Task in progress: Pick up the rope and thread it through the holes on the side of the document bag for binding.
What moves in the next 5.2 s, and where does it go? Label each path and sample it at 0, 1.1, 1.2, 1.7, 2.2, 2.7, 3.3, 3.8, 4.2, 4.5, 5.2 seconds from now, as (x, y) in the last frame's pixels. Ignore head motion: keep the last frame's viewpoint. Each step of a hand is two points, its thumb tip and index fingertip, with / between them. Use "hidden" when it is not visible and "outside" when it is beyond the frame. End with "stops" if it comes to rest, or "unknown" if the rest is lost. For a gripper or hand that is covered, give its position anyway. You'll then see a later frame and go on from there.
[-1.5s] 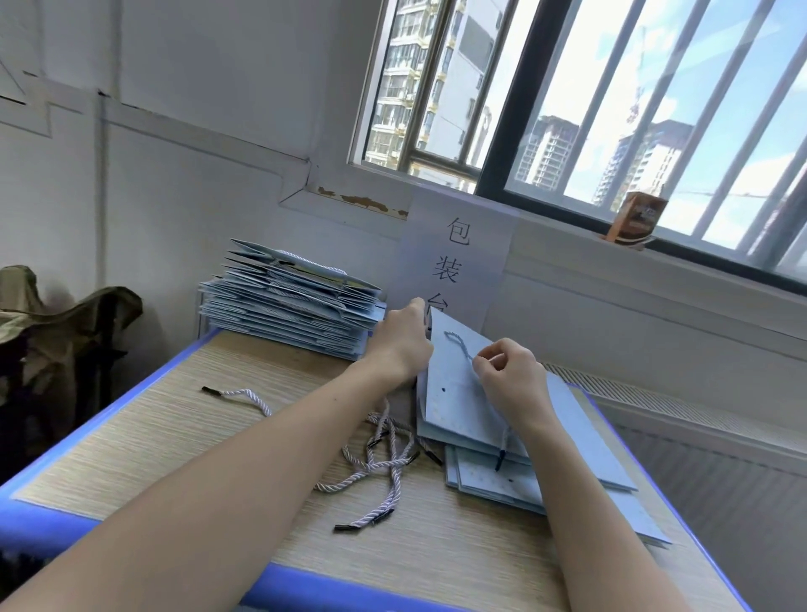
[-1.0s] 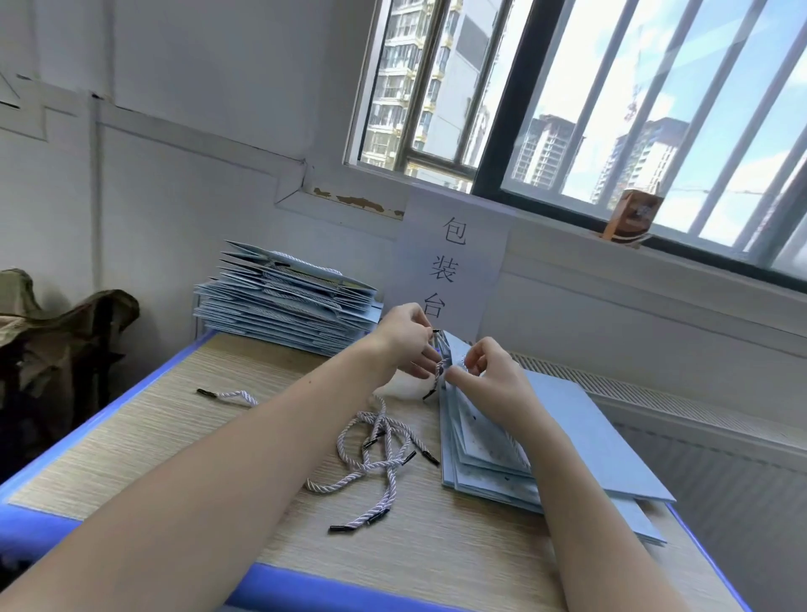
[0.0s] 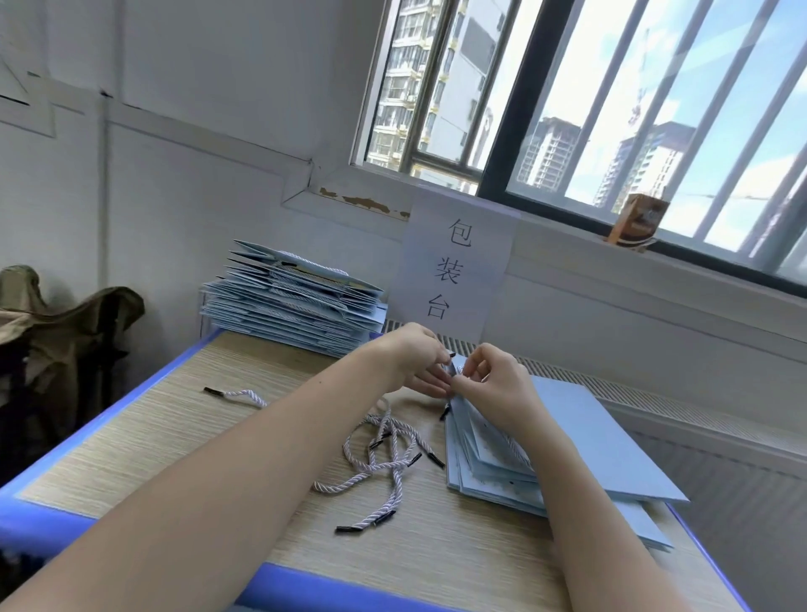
light blue paper bag: (570, 433) (556, 433) (554, 430) (551, 431) (542, 429) (538, 426) (532, 419) (534, 406) stops
white twisted rope with black tips: (451, 376) (474, 378) (475, 380) (483, 377) (475, 381) (465, 374) (479, 353) (474, 348) stops
left hand: (442, 358)/(447, 362) (457, 379)/(440, 395) (457, 397)/(442, 405) (463, 401)/(447, 405) (446, 387)/(437, 392) (438, 369)/(430, 375) (447, 391)/(441, 375) (447, 374)/(448, 372) stops
right hand: (457, 380)/(464, 377) (477, 364)/(490, 373) (461, 385)/(484, 393) (465, 389)/(492, 390) (453, 404)/(481, 422) (463, 415)/(472, 413) (475, 386)/(486, 378) (470, 384)/(481, 377) (465, 378)/(470, 376) (472, 365)/(471, 374) (469, 371)/(472, 382)

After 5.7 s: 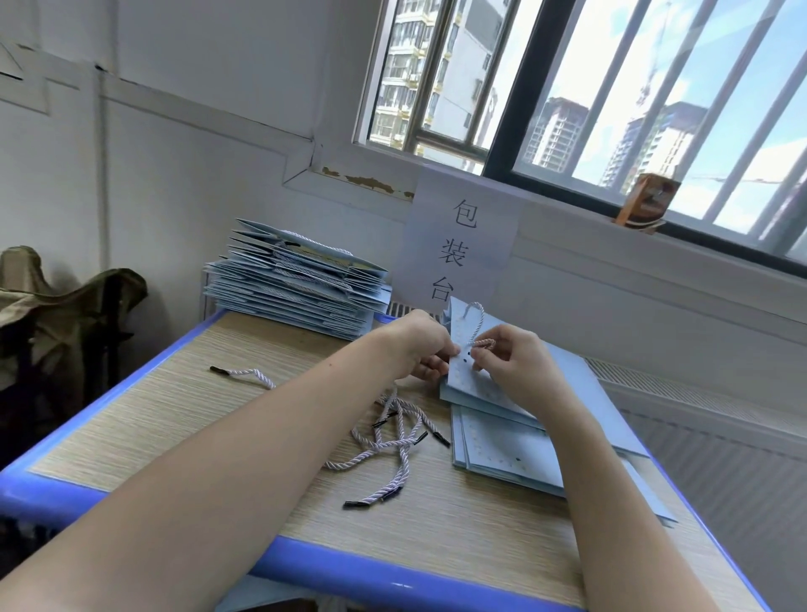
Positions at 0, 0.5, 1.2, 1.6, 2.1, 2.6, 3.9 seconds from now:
white twisted rope with black tips: (478, 327) (471, 329) (475, 320) (487, 310) (469, 349) (464, 327) hidden
left hand: (452, 353)/(452, 350) (452, 354)/(454, 352) (445, 352)/(464, 342) (461, 351)/(471, 330) (439, 345)/(469, 343) (445, 320)/(457, 309) (450, 332)/(461, 338)
right hand: (475, 350)/(474, 351) (469, 355)/(466, 357) (475, 351)/(473, 354) (476, 334)/(490, 340) (484, 345)/(497, 345) (492, 336)/(505, 336) (485, 353)/(493, 347)

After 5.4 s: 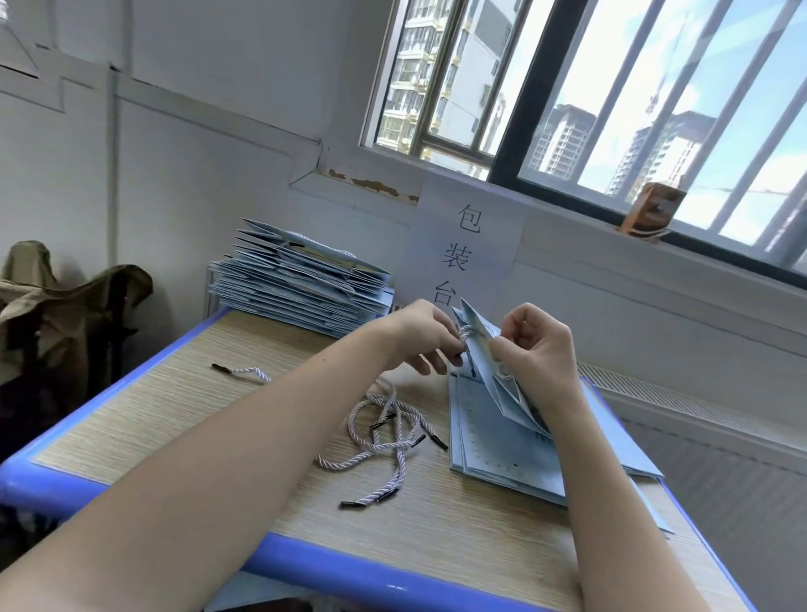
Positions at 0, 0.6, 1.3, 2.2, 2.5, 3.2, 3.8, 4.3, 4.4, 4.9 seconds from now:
light blue paper bag: (536, 401) (537, 402) (536, 401) (536, 395) (536, 398) (533, 395) (542, 396) (513, 323) (504, 301) (518, 311)
white twisted rope with black tips: (468, 332) hidden hidden hidden hidden hidden (485, 384) (459, 315) (459, 294) (511, 328)
left hand: (457, 347)/(457, 353) (482, 329)/(473, 344) (488, 350)/(482, 347) (492, 386)/(501, 377) (491, 392)/(496, 384) (481, 370)/(486, 366) (469, 344)/(466, 352) (447, 299)/(452, 297) (445, 282)/(448, 279) (470, 319)/(487, 321)
right hand: (496, 348)/(503, 344) (494, 359)/(506, 348) (504, 356)/(509, 338) (501, 357)/(509, 346) (500, 361)/(510, 347) (499, 360)/(508, 344) (475, 365)/(485, 353) (477, 342)/(476, 318) (482, 338)/(481, 314) (537, 302)/(493, 307)

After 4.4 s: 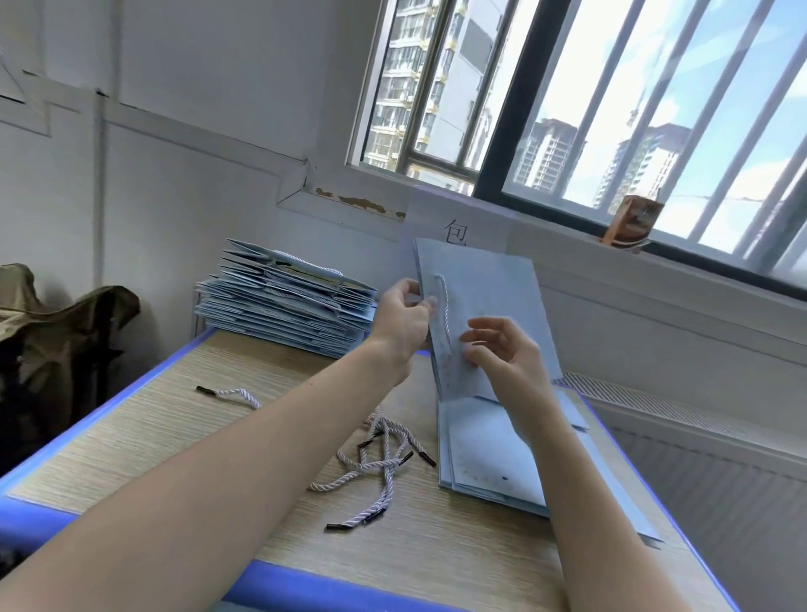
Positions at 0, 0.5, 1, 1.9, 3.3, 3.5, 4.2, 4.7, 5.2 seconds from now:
light blue paper bag: (489, 315) (501, 324) (486, 289) (333, 224) (295, 260) stops
white twisted rope with black tips: (445, 309) (497, 342) hidden hidden hidden hidden hidden hidden hidden
light blue paper bag: (520, 457) (520, 457) (520, 457) (520, 457) (520, 457) (520, 457) (494, 430) (473, 424) (454, 431)
white twisted rope with black tips: hidden hidden hidden (365, 405) (415, 384) (457, 378) (463, 382) (445, 376) (447, 381)
left hand: (430, 298)/(434, 294) (456, 333)/(473, 335) (426, 343)/(460, 328) (312, 241)/(329, 233) (419, 343)/(429, 344) (422, 352)/(433, 350) (446, 389)/(436, 376) (423, 373)/(418, 364) (437, 384)/(438, 381)
right hand: (469, 352)/(467, 328) (521, 315)/(479, 321) (485, 348)/(484, 323) (362, 265)/(364, 267) (425, 385)/(423, 388) (489, 367)/(471, 365) (471, 410)/(485, 384) (447, 415)/(469, 429) (461, 401)/(463, 396)

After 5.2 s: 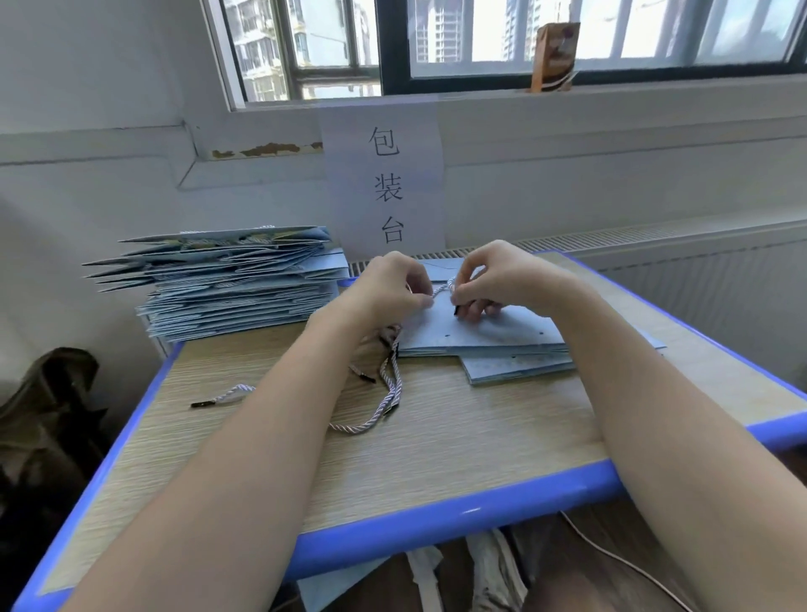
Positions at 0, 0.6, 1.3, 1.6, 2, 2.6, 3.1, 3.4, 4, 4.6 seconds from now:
light blue paper bag: (477, 318) (488, 289) (492, 283) (488, 278) (490, 277) (492, 274) (491, 275) (491, 275) (491, 272) (485, 269)
white twisted rope with black tips: (438, 291) (437, 271) (452, 311) (457, 319) (454, 320) (459, 323) (456, 341) (456, 345) (452, 333) (441, 320)
left hand: (429, 298)/(429, 295) (433, 313)/(424, 302) (440, 315)/(428, 300) (445, 309)/(434, 308) (441, 304)/(437, 301) (444, 286)/(440, 291) (439, 311)/(435, 303) (444, 306)/(440, 308) (422, 275)/(428, 284) (446, 272)/(433, 270)
right hand: (458, 303)/(458, 298) (461, 258)/(459, 259) (448, 275)/(454, 265) (444, 289)/(444, 287) (447, 291)/(444, 293) (450, 287)/(444, 288) (447, 296)/(446, 296) (447, 295)/(443, 299) (433, 278)/(448, 291) (461, 267)/(469, 289)

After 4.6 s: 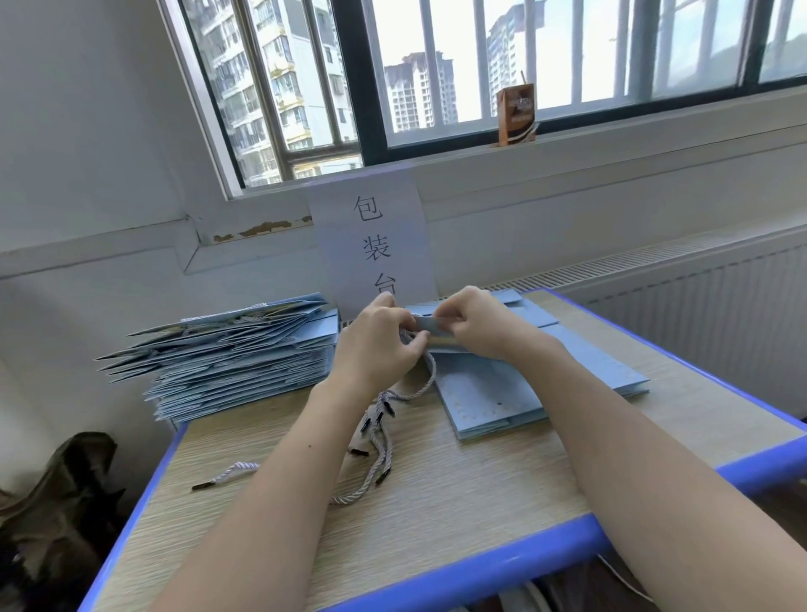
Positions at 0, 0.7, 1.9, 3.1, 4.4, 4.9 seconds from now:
light blue paper bag: (464, 322) (462, 322) (461, 320) (435, 327) stops
white twisted rope with black tips: (431, 374) (428, 381) (411, 358) (433, 339) (440, 335) hidden
left hand: (429, 328)/(418, 327) (420, 317)/(415, 324) (396, 336)/(391, 338) (428, 351)/(398, 353) (431, 349)/(437, 358) (418, 315)/(414, 328)
right hand: (444, 320)/(451, 343) (424, 318)/(427, 322) (412, 371)/(412, 366) (445, 363)/(469, 356) (456, 348)/(452, 350) (444, 322)/(468, 338)

